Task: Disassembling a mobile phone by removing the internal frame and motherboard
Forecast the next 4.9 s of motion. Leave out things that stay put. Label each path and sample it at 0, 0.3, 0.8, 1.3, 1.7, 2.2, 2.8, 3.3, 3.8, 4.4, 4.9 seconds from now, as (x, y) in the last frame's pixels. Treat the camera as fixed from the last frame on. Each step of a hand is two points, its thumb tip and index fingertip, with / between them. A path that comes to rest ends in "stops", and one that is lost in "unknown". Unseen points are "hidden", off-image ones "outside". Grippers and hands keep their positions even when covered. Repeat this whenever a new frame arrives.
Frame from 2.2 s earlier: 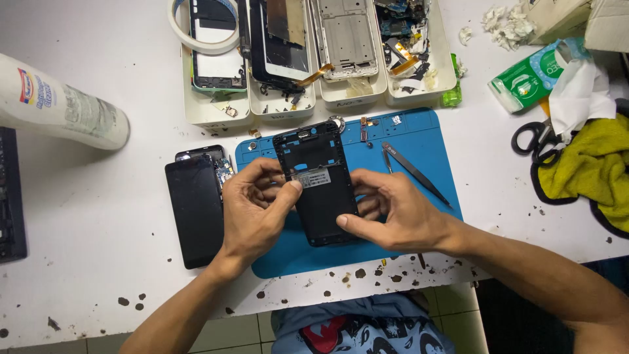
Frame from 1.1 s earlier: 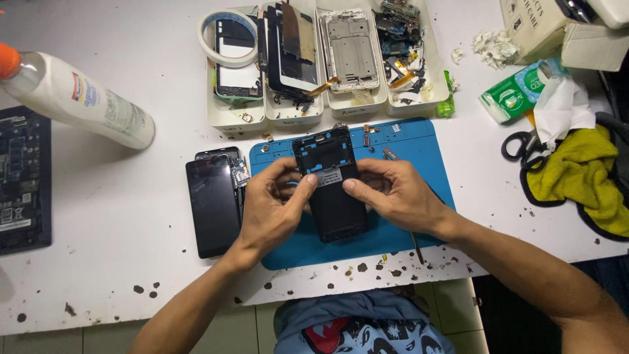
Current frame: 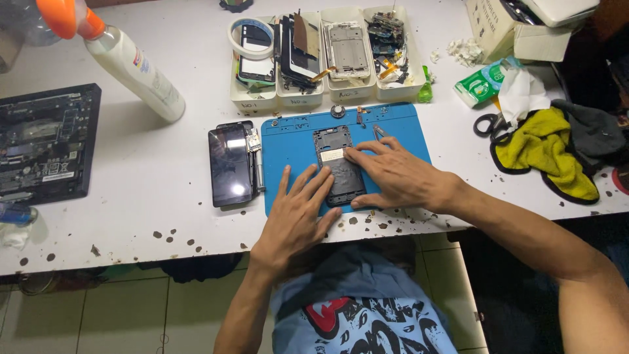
thin metal pry tool: (392, 181) (392, 181) (392, 181) (392, 181) (399, 169) (404, 166) (386, 199) (398, 176) (391, 180) (372, 201) (367, 199)
left hand: (339, 209)/(333, 178) (335, 196)/(334, 180) (340, 203)/(334, 175) (340, 199)/(333, 172) (339, 200)/(337, 181) (340, 203)/(339, 186) (339, 202)/(340, 185) (341, 202)/(339, 185) (340, 199)/(336, 173) (331, 185)/(352, 149) (343, 179)/(352, 148)
right hand: (349, 206)/(344, 151) (350, 205)/(347, 167) (354, 190)/(351, 147) (387, 169)/(399, 170) (395, 170)/(398, 175) (371, 156)/(368, 149) (366, 173)/(361, 167) (375, 171)/(371, 159) (392, 198)/(380, 153) (369, 212)/(367, 173) (364, 208)/(363, 175)

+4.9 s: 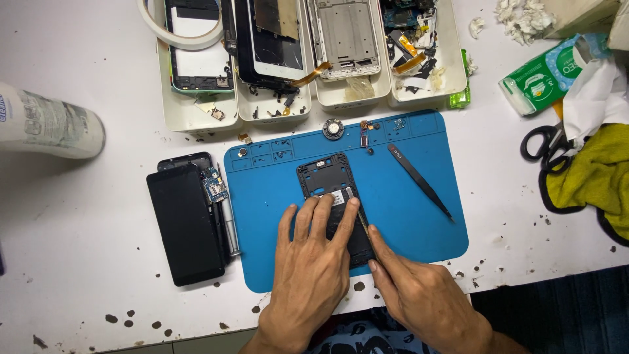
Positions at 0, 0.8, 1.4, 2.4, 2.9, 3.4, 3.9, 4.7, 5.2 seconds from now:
thin metal pry tool: (372, 246) (372, 248) (365, 249) (366, 250) (366, 251) (395, 249) (391, 209) (402, 222) (402, 222)
left hand: (344, 239)/(355, 198) (339, 238)/(356, 199) (343, 239)/(353, 198) (342, 240)/(352, 199) (340, 240)/(353, 200) (335, 236)/(351, 194) (335, 231)/(352, 196) (288, 198)/(286, 205) (316, 210)/(289, 153)
right hand: (371, 271)/(369, 228) (369, 272)/(371, 234) (368, 267)/(363, 231) (369, 267)/(361, 232) (370, 265)/(363, 231) (396, 276)/(402, 232) (403, 228)/(405, 224) (371, 272)/(329, 161) (368, 266)/(340, 166)

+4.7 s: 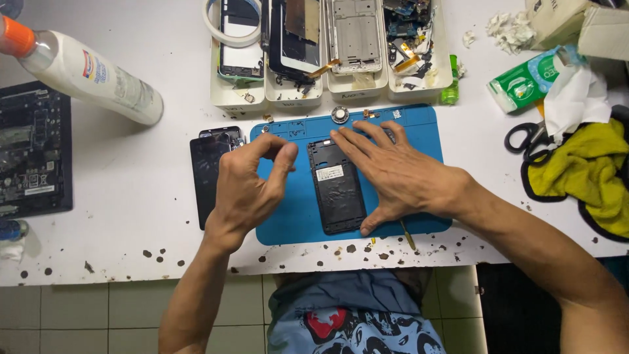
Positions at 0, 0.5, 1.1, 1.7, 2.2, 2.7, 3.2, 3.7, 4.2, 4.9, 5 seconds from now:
black phone inner frame with white label: (337, 186) (339, 180) (333, 167) (338, 171) (333, 165) (332, 175) (346, 168) (338, 160) (335, 160) (336, 167) (337, 169)
left hand: (294, 148)/(292, 158) (316, 167)/(301, 125) (318, 173)/(325, 156) (321, 181)/(330, 166) (312, 170)/(319, 154) (315, 167)/(321, 171) (327, 187)/(332, 175) (319, 186)/(326, 161) (319, 182)/(323, 165) (318, 176)/(320, 172) (326, 183)/(325, 170)
right hand: (364, 239)/(332, 134) (360, 231)/(338, 132) (349, 178)/(341, 162) (355, 162)/(361, 180) (349, 154)/(349, 178) (348, 165)/(345, 173) (365, 149)/(358, 158) (351, 165)/(344, 155) (342, 173)/(345, 175) (337, 174)/(335, 176) (327, 180)/(331, 172)

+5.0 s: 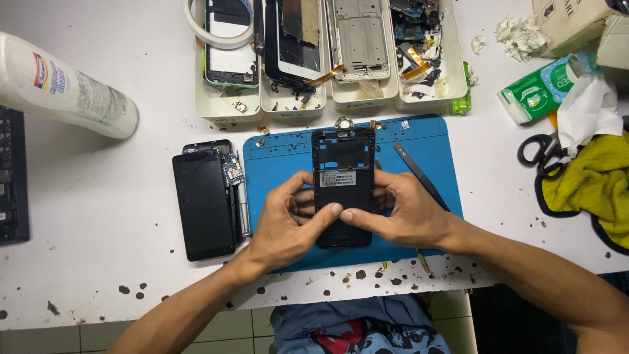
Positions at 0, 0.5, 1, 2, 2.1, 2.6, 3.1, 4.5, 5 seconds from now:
black phone inner frame with white label: (343, 188) (338, 179) (347, 193) (343, 206) (342, 206) (344, 205) (341, 192) (332, 213) (332, 213)
left hand: (335, 206)/(332, 191) (326, 198)/(330, 181) (333, 210)/(332, 183) (323, 195)/(323, 206) (323, 195)/(326, 204) (320, 198)/(326, 197) (296, 171)/(294, 166) (222, 277)/(191, 149) (218, 279)/(198, 151)
right hand: (339, 206)/(341, 196) (352, 200)/(336, 183) (350, 197)/(339, 181) (351, 189)/(336, 193) (357, 191)/(342, 197) (357, 188)/(336, 189) (372, 181)/(358, 158) (351, 206)/(349, 170) (324, 181)/(311, 150)

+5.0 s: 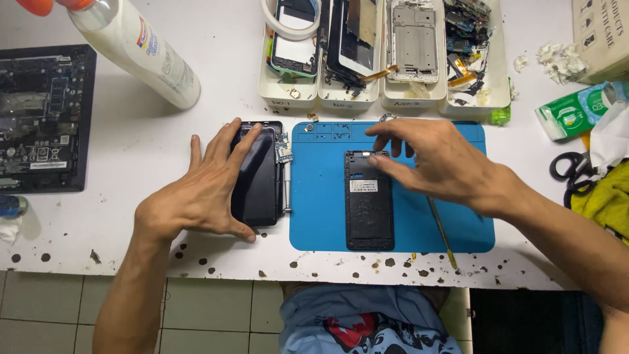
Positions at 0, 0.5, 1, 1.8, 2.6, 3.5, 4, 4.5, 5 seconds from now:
black phone screen panel: (253, 178) (240, 174) (222, 176) (234, 177) (264, 175) (276, 149) stops
small blue phone motherboard: (283, 148) (283, 148) (273, 150) (310, 132) (381, 144) (391, 147) (403, 132) (394, 144) (375, 171)
left hand: (256, 248)/(259, 124) (249, 235)/(234, 125) (237, 237)/(192, 127) (244, 238)/(213, 129) (266, 248)/(259, 124) (339, 145)/(343, 140) (254, 93)/(256, 101) (347, 160)/(338, 118) (362, 182)/(356, 144)
right hand: (374, 164)/(366, 134) (300, 171)/(287, 126) (297, 162)/(276, 118) (331, 153)/(316, 104) (413, 158)/(393, 146) (410, 170)/(414, 122) (414, 153)/(446, 104) (406, 165)/(434, 119) (392, 189)/(410, 150)

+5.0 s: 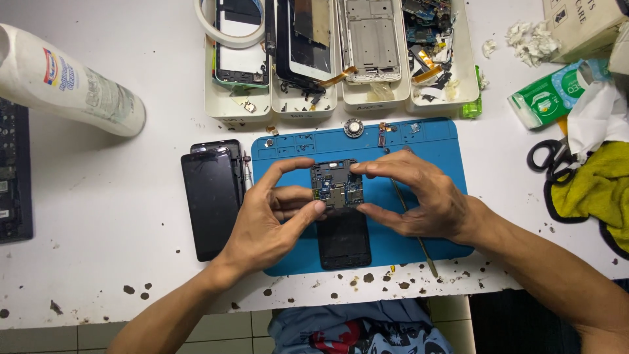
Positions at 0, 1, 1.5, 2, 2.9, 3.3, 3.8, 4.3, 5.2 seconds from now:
small blue phone motherboard: (339, 191) (349, 165) (338, 176) (336, 176) (336, 177) (335, 177) (336, 176) (340, 177) hidden
left hand: (324, 207)/(315, 164) (261, 156)/(275, 169) (273, 164)/(270, 160) (277, 166)/(272, 159) (285, 169)/(279, 158) (290, 175)/(284, 155) (292, 178)/(288, 152) (324, 192)/(329, 163) (390, 159)/(392, 123)
right hand: (358, 209)/(370, 170) (367, 187)/(379, 126) (358, 196)/(356, 142) (356, 196)/(356, 140) (352, 197)/(352, 141) (352, 195)/(353, 140) (353, 195)/(354, 141) (377, 165)/(378, 118) (471, 91)/(425, 81)

